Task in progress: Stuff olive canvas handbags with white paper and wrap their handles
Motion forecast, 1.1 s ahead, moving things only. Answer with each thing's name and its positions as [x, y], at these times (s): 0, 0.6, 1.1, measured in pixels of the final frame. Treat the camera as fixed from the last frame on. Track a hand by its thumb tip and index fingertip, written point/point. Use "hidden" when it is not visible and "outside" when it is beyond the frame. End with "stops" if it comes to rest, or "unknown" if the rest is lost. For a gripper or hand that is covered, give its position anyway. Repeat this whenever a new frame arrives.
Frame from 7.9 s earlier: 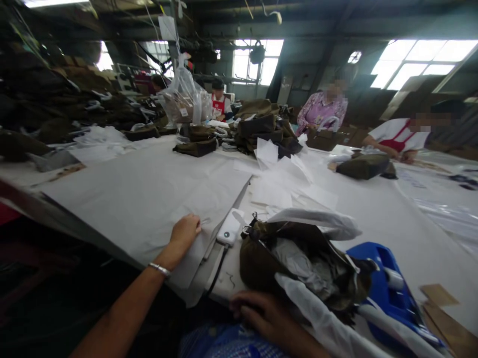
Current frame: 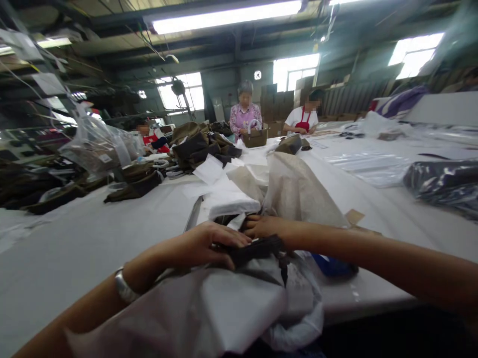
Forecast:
olive canvas handbag: [252, 257] [230, 235] [247, 247]
large white stuffing paper sheet: [250, 268] [242, 249] [225, 234]
left hand: [240, 273]/[253, 264] [240, 250]/[244, 255] [196, 313]/[216, 259]
right hand: [261, 252]/[249, 250] [266, 229]/[241, 222] [239, 230]/[237, 223]

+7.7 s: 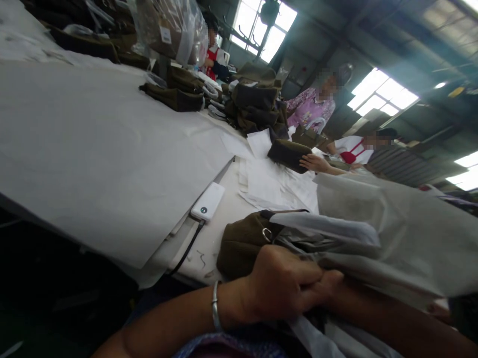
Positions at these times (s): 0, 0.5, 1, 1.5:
olive canvas handbag: [258, 247] [264, 248] [317, 254] [305, 259]
large white stuffing paper sheet: hidden hidden [424, 247] [396, 269]
left hand: [344, 280]/[308, 296] [334, 319]/[303, 304] [302, 235]/[287, 248] outside

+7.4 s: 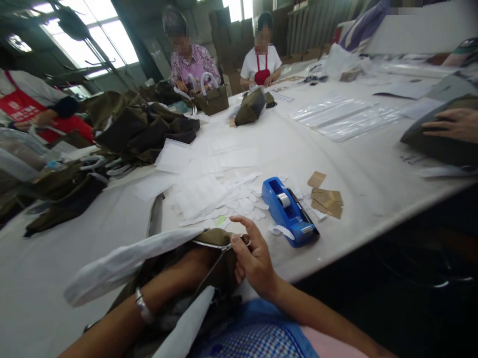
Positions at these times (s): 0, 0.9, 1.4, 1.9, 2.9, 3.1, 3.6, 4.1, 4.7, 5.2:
olive canvas handbag: [183, 293] [164, 307] [160, 309] [171, 302] [156, 347] [162, 352] outside outside outside outside
left hand: [239, 262]/[241, 265] [227, 256]/[232, 252] [220, 255]/[233, 249] [156, 311]/[165, 291] [136, 343]/[110, 338] [119, 329]/[122, 321] outside/[113, 301] outside/[152, 291] [80, 340]/[116, 323] outside
right hand: [232, 238]/[228, 224] [235, 238]/[228, 222] [224, 237]/[223, 235] [230, 222]/[231, 221] [214, 272]/[216, 251] [215, 258]/[201, 260] unknown

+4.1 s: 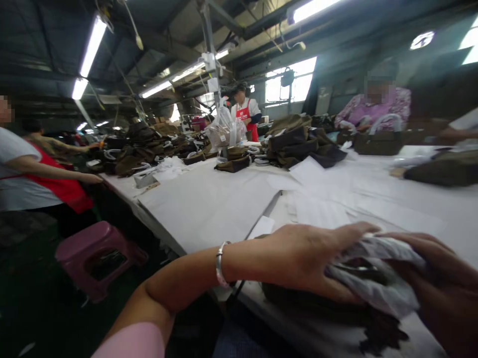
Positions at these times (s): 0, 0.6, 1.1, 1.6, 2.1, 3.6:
olive canvas handbag: [332, 293] [315, 273] [268, 215] [286, 238] [324, 254] [327, 282]
small white paper strip: hidden hidden hidden [347, 230] [413, 222] [367, 206]
left hand: [358, 299]/[378, 225] [359, 209]/[331, 224] [276, 151]/[271, 155] [294, 170]/[290, 174] [342, 182]/[337, 189] [385, 202]/[365, 191]
right hand: [390, 257]/[386, 246] [353, 247]/[352, 212] [375, 243]/[369, 238] [338, 230]/[341, 225] [417, 244]/[403, 243] [378, 217]/[364, 215]

